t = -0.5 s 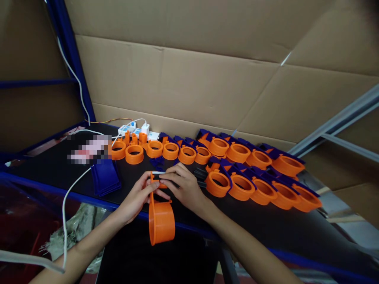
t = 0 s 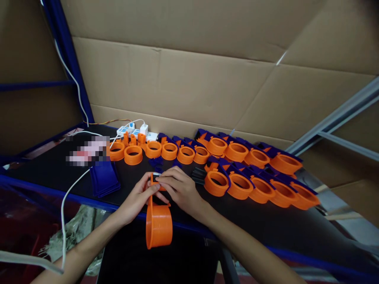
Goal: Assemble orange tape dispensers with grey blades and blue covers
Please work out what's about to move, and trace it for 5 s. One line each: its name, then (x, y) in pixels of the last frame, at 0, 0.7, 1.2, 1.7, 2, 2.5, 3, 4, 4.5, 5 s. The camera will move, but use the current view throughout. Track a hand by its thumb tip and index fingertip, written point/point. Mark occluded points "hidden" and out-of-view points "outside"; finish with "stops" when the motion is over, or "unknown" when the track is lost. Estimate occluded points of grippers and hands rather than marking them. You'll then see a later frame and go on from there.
orange tape dispenser body: (158, 216) (143, 211) (146, 213) (145, 209) (142, 213) (148, 213) (151, 214) (156, 211) (160, 204) (152, 222)
black roller: (158, 177) (149, 173) (151, 175) (151, 173) (153, 175) (151, 175) (151, 177) (149, 174) hidden hidden
small blue side clip: hidden hidden (172, 173) (159, 170) (163, 177) (159, 178) (159, 179) (159, 174) (147, 180) (134, 187)
left hand: (160, 183)/(162, 178) (147, 173)/(157, 178) (152, 177)/(156, 174) (151, 174)/(156, 173) (151, 175)/(159, 177) (155, 177)/(154, 175) (158, 181)/(156, 176) (143, 180)/(148, 175) (132, 168)/(150, 166) (134, 180)/(153, 177)
right hand: (162, 183)/(155, 180) (179, 172)/(174, 167) (169, 174)/(172, 170) (161, 175)/(153, 162) (166, 180)/(159, 169) (165, 183)/(160, 173) (163, 185)/(158, 173) (166, 207)/(161, 194) (166, 190)/(162, 190) (152, 167)/(152, 173)

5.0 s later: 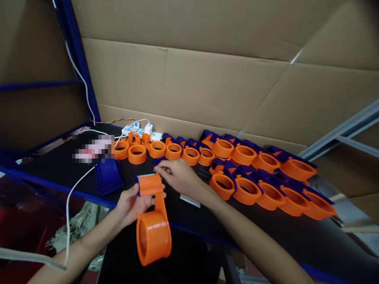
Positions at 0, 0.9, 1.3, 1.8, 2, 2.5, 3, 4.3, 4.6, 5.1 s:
orange tape dispenser body: (154, 223) (152, 222) (162, 199) (164, 201) (163, 200) (165, 210) (160, 223) (185, 168) (200, 140) (202, 143)
blue dispenser cover: (109, 177) (128, 156) (164, 177) (165, 177) (166, 177) (174, 192) (181, 225) (183, 151) (201, 129) (201, 132)
small blue side clip: (137, 186) (138, 187) (140, 175) (143, 178) (144, 178) (144, 187) (154, 245) (169, 148) (190, 128) (190, 132)
left hand: (138, 180)/(157, 178) (139, 183)/(157, 174) (144, 172)/(154, 169) (147, 175)/(151, 171) (147, 175)/(152, 172) (154, 186)/(151, 172) (170, 262)/(166, 200) (156, 181)/(158, 169) (162, 186)/(171, 185) (156, 182)/(173, 195)
right hand: (155, 167)/(156, 173) (143, 152)/(143, 154) (183, 185)/(177, 183) (185, 187)/(182, 186) (186, 187)/(183, 186) (191, 211)/(182, 194) (181, 210)/(181, 205) (192, 158)/(189, 151) (205, 131)/(204, 128) (208, 136)/(207, 132)

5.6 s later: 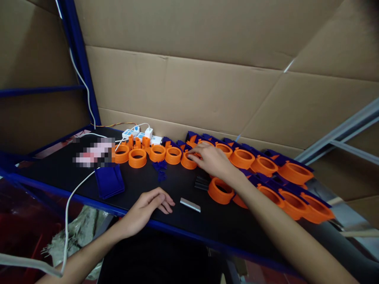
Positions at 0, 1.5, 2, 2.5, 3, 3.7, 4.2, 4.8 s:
orange tape dispenser body: (156, 152) (149, 203) (152, 212) (153, 213) (153, 214) (153, 214) (153, 215) (152, 218)
grey serrated blade: (190, 205) (190, 205) (186, 201) (183, 201) (184, 201) (186, 203) (184, 201) (192, 199)
left hand: (165, 192)/(174, 201) (140, 173)/(153, 170) (151, 177)/(161, 177) (152, 178)/(161, 178) (153, 179)/(162, 179) (154, 179)/(163, 180) (155, 180)/(163, 180) (160, 184)/(166, 184)
right hand: (191, 154)/(189, 152) (172, 222)/(165, 211) (194, 203)/(188, 202) (185, 200)/(194, 206) (184, 206)/(195, 209) (196, 203)/(195, 206) (190, 201)/(198, 205) (192, 197)/(195, 202)

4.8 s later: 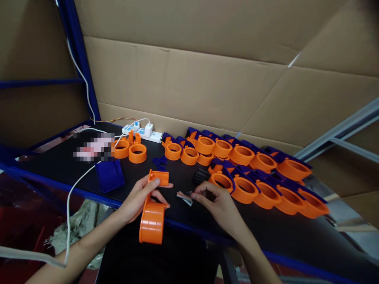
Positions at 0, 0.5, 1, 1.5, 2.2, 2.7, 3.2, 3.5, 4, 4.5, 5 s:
orange tape dispenser body: (153, 211) (154, 219) (152, 216) (152, 213) (152, 213) (159, 208) (160, 211) (160, 212) (150, 209) stops
black roller: hidden hidden hidden hidden (181, 177) (172, 167) (160, 175) (158, 175) (153, 170) stops
grey serrated blade: (192, 193) (167, 180) (159, 173) (161, 172) (160, 172) (158, 170) (158, 171) (157, 170) (150, 167) stops
left hand: (160, 178)/(166, 179) (167, 186)/(171, 183) (163, 181)/(167, 178) (161, 179)/(165, 178) (161, 179)/(165, 177) (160, 176)/(163, 172) (163, 178)/(166, 173) (162, 178)/(165, 174) (150, 171)/(165, 179) stops
right hand: (192, 191)/(195, 196) (172, 179)/(171, 180) (161, 170)/(159, 170) (195, 179)/(191, 174) (187, 178)/(180, 172) (178, 172)/(175, 165) (166, 177)/(164, 172) (164, 177)/(163, 172) (166, 174)/(158, 166) (167, 177)/(163, 173) (166, 179)/(165, 173)

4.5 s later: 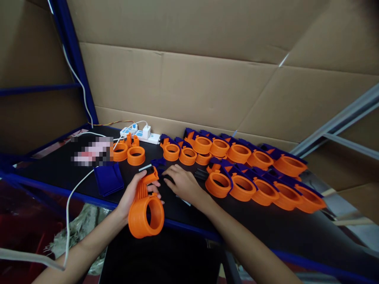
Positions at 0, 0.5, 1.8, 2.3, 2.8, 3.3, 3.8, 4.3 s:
orange tape dispenser body: (146, 208) (147, 209) (146, 208) (147, 211) (149, 213) (151, 214) (154, 212) (157, 212)
grey serrated blade: (145, 167) (146, 168) (146, 167) (150, 170) (151, 171) (151, 172) (154, 169) (150, 169)
left hand: (146, 172)/(157, 180) (147, 172)/(158, 182) (148, 171)/(157, 168) (152, 174)/(160, 178) (156, 176)/(157, 178) (158, 178)/(160, 181) (147, 176)/(158, 173) (146, 176)/(151, 171)
right hand: (165, 178)/(162, 174) (164, 180)/(164, 174) (161, 182)/(157, 163) (166, 179)/(161, 165) (165, 184)/(159, 169) (165, 184)/(159, 170) (165, 183)/(161, 170) (168, 185)/(162, 180)

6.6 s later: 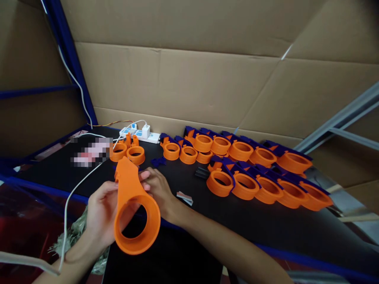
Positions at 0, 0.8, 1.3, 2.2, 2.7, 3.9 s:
orange tape dispenser body: (134, 209) (147, 196) (161, 190) (162, 190) (151, 190) (156, 206)
blue dispenser cover: hidden (174, 158) (166, 173) (168, 175) (167, 190) (171, 201)
small blue side clip: hidden (123, 173) (137, 173) (146, 186) (145, 206) (155, 228)
grey serrated blade: hidden hidden hidden (137, 179) (136, 190) (145, 209)
left hand: (121, 181)/(132, 166) (126, 165)/(141, 161) (139, 174)/(139, 164) (155, 188)/(138, 167) (160, 202)/(140, 171) (167, 221)/(154, 185)
right hand: (137, 185)/(136, 186) (183, 164)/(178, 151) (175, 167)/(166, 158) (173, 168)/(164, 162) (167, 178)/(161, 177) (169, 185)/(169, 183)

